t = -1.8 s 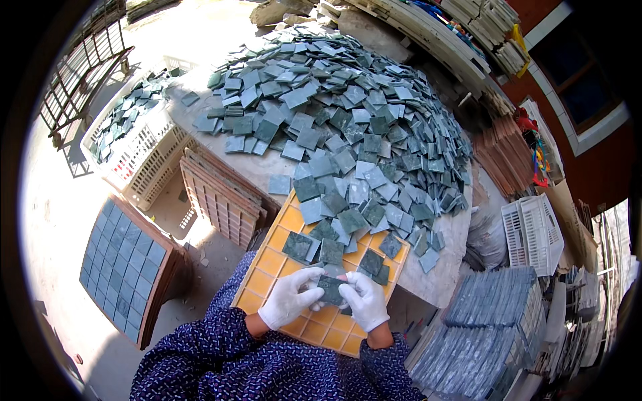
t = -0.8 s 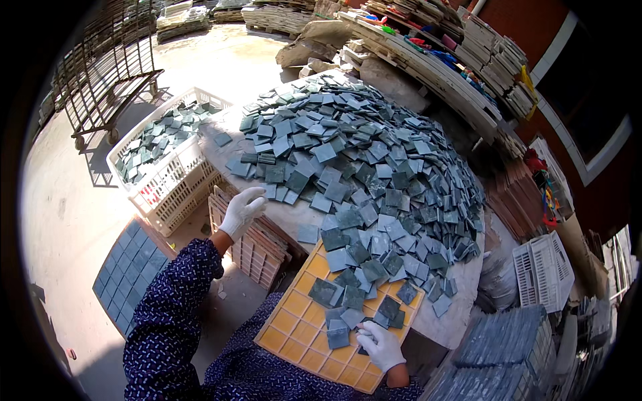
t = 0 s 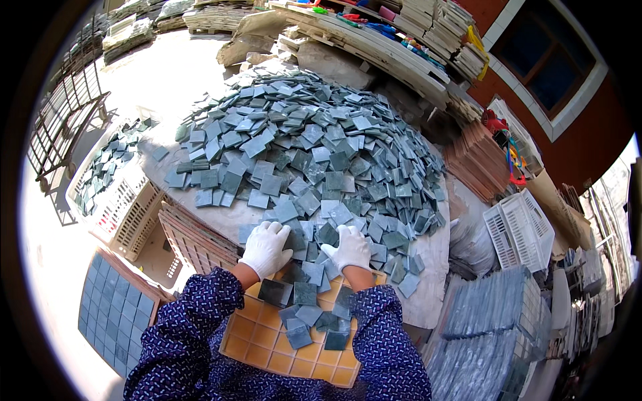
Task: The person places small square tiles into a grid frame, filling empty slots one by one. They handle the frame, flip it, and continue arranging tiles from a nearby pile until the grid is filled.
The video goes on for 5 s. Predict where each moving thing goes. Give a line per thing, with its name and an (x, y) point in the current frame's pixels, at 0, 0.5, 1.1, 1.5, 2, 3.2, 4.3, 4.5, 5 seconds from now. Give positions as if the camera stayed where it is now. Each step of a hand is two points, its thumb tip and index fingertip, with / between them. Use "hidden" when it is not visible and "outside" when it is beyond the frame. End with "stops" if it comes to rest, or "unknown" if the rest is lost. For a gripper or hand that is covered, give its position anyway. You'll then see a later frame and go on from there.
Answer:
dark green square tile: hidden hidden hidden hidden hidden (319, 309) (232, 340) stops
left hand: (289, 252)/(286, 232) (289, 280)/(293, 247) (307, 230)/(308, 209) (304, 252)/(294, 257) (304, 247)/(298, 245) (313, 299)/(327, 302) (225, 349)/(229, 329) stops
right hand: (330, 248)/(343, 231) (322, 294)/(321, 273) (333, 240)/(342, 217) (362, 215)/(361, 204) (366, 222)/(364, 204) (341, 376)/(355, 356) (345, 384)/(351, 367) stops

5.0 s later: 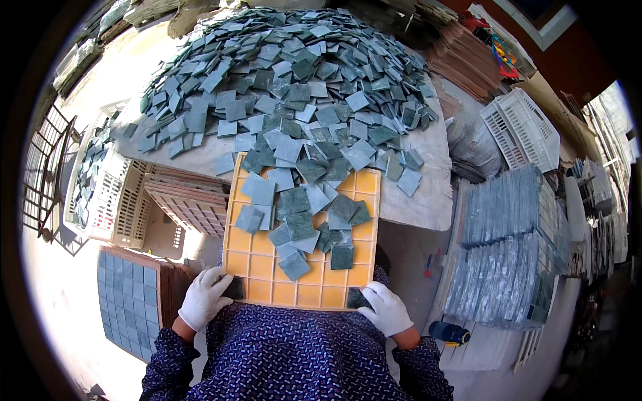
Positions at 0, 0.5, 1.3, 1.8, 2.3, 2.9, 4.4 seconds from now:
dark speckled square tile: (357, 298) (377, 261) (366, 227) stops
green square stone tile: (344, 208) (344, 208) (344, 208) (348, 209) (352, 299) (346, 302) (346, 302)
green square stone tile: (342, 257) (342, 257) (342, 257) (342, 257) (342, 257) (342, 257) (331, 297)
gray-green square tile: (294, 265) (294, 265) (294, 265) (294, 265) (294, 265) (294, 265) (265, 293)
left hand: (229, 302)/(230, 276) (227, 301)/(229, 278) (227, 301)/(229, 278) (234, 303)/(235, 279) (235, 301)/(241, 279) (239, 303)/(246, 280) (266, 306)/(262, 280)
right hand: (360, 309)/(363, 290) (376, 274)/(384, 252) (360, 233)/(370, 208) (349, 225)/(357, 201) (357, 312)/(358, 288) (341, 287)/(351, 260) (331, 308)/(333, 285)

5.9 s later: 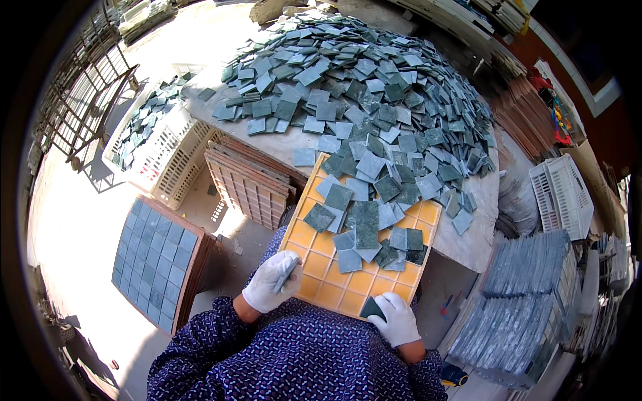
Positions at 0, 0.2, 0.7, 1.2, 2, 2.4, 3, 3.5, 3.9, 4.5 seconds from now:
green square stone tile: (372, 309) (374, 310) (368, 309) (375, 308) (375, 310) (372, 309) (381, 303) (274, 219) hidden hidden
gray-green square tile: (286, 275) (281, 271) (325, 288) (332, 317) (301, 282) (303, 286) (312, 287) stops
green square stone tile: hidden hidden hidden hidden hidden hidden (389, 257) (389, 257) (387, 254) (380, 302)
left hand: (294, 266)/(300, 265) (289, 262)/(298, 264) (319, 279)/(319, 271) (335, 298)/(333, 305) (301, 291)/(307, 270) (294, 299)/(304, 273) (310, 294)/(316, 267) (266, 217)/(272, 216) (249, 146)/(252, 139) (347, 277)/(350, 243)
right hand: (370, 319)/(377, 298) (371, 316)/(380, 297) (352, 316)/(366, 297) (336, 304)/(333, 308) (372, 319)/(382, 297) (372, 317)/(376, 300) (385, 301)/(388, 295) (390, 295)/(386, 287) (386, 260)/(395, 250) (378, 312)/(385, 287)

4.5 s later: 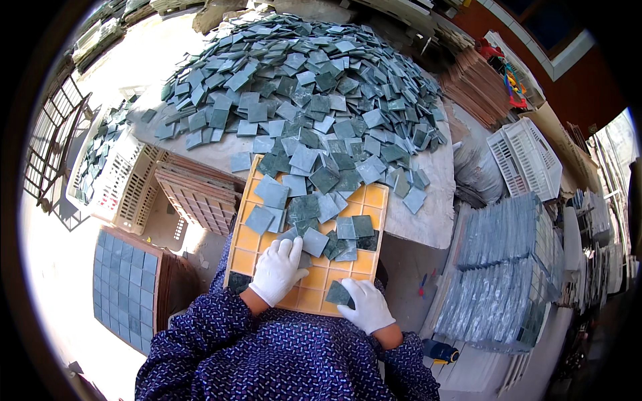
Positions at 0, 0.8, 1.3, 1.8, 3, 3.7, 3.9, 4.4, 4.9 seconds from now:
blue-gray square tile: (302, 261) (281, 292) (284, 289) (264, 275) (134, 176) hidden hidden hidden hidden
blue-gray square tile: (314, 242) (314, 242) (314, 243) (311, 300) stops
gray-green square tile: hidden hidden hidden (311, 231) (311, 231) (315, 233) (317, 257) (291, 287) (285, 297)
gray-green square tile: hidden (292, 241) (292, 241) (292, 241) (292, 241) (298, 240) (297, 241) (241, 266) (278, 273)
left hand: (302, 273)/(298, 239) (279, 284)/(283, 281) (278, 302)/(281, 273) (264, 291)/(256, 261) (142, 190)/(128, 180) (299, 262)/(293, 227) (297, 257)/(293, 228) (245, 281)/(240, 252) (272, 285)/(279, 258)
right hand: (340, 303)/(343, 278) (325, 279)/(330, 259) (314, 260)/(322, 235) (314, 312)/(315, 288) (328, 303)/(331, 284) (310, 243)/(322, 222) (325, 261)/(312, 248) (293, 303)/(292, 283) (298, 305)/(297, 288)

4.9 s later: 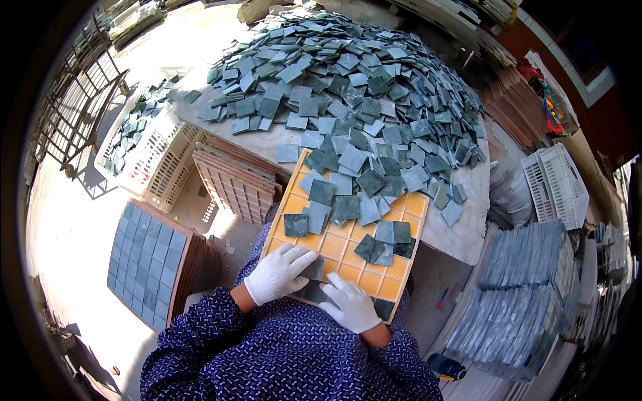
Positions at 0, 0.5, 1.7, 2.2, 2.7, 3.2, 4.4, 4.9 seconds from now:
gray-green square tile: (312, 268) (327, 262) hidden hidden (327, 267) stops
dark green square tile: (369, 249) (367, 247) (349, 276) stops
gray-green square tile: (384, 256) hidden (383, 250) (399, 271) (394, 286) (395, 272) stops
blue-gray square tile: (367, 210) (367, 210) (367, 210) (367, 206) (371, 283) (378, 282) hidden (374, 270)
green square stone tile: (401, 233) (401, 233) (401, 233) (401, 233) (401, 233) (395, 256) (390, 267) hidden
left hand: (303, 279)/(315, 252) (319, 264)/(325, 248) (348, 267)/(355, 245) (371, 245)/(378, 226) (355, 291)/(366, 273) (368, 275)/(373, 267) (354, 313)/(375, 285) (345, 226)/(350, 197)
right hand: (326, 301)/(327, 284) (361, 261)/(375, 235) (368, 259)/(401, 241) (403, 273)/(403, 261) (388, 294)/(393, 282) (389, 269)/(397, 246) (387, 289)/(393, 289) (358, 225)/(375, 200)

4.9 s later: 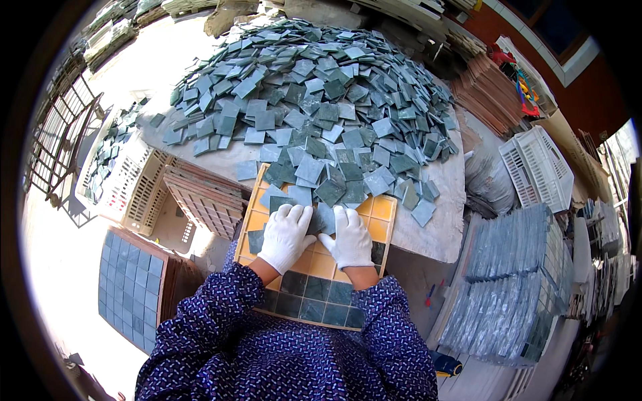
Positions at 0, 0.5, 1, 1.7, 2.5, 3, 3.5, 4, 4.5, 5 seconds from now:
green marbled square tile: (324, 220) (348, 269) (344, 269) (335, 268) (325, 265) (325, 265) hidden hidden hidden hidden
green marbled square tile: (310, 222) (320, 267) (320, 275) (297, 284) hidden hidden hidden hidden hidden hidden
gray-green square tile: (257, 241) (257, 241) (257, 241) (257, 241) (244, 265) (250, 273) stops
green marbled square tile: hidden (301, 225) (301, 225) (301, 225) (271, 276) stops
blue-gray square tile: hidden (273, 236) (273, 236) (273, 236) (273, 236) (273, 236) (272, 237) (298, 259) (277, 252) (279, 254)
blue-gray square tile: hidden (280, 225) (280, 225) (280, 225) (280, 225) (280, 225) (272, 223) (284, 235) (252, 238) (257, 251)
left hand: (310, 238)/(310, 208) (317, 258)/(319, 254) (313, 287)/(316, 277) (295, 280)/(298, 262) (243, 277)/(245, 252) (248, 284)/(252, 258) (262, 251)/(264, 224) (278, 245)/(283, 222) (249, 235)/(255, 226) (252, 250)/(262, 234)
right hand: (323, 235)/(337, 208) (355, 264)/(356, 254) (343, 282)/(351, 261) (311, 251)/(317, 231) (278, 290)/(278, 265) (282, 289)/(276, 268) (284, 247)/(281, 222) (310, 253)/(307, 244) (286, 256)/(286, 241) (289, 220)/(295, 201)

